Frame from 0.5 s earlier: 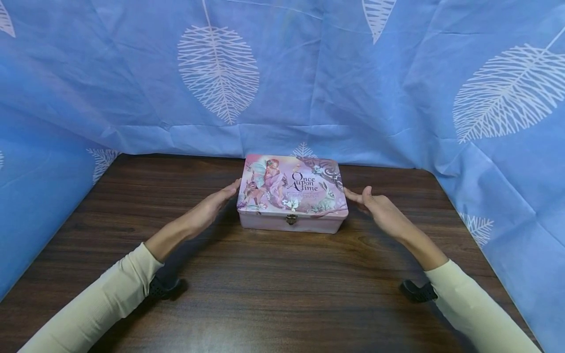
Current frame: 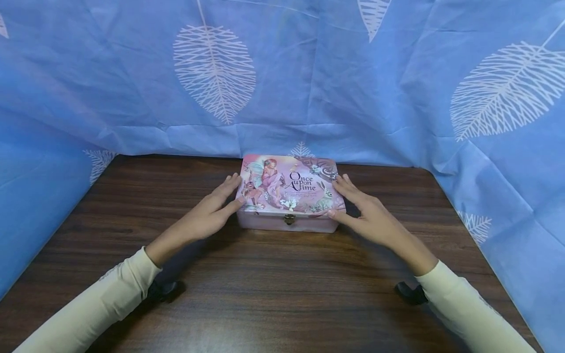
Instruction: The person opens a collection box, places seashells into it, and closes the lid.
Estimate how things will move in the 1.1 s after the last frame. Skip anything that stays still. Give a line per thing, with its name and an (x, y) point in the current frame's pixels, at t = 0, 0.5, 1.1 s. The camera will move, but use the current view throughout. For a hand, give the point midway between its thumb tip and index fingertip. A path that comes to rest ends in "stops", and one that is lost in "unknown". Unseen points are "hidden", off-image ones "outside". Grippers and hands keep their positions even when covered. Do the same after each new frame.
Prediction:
left hand: (249, 186) (263, 197) (265, 199)
right hand: (338, 196) (311, 206) (303, 206)

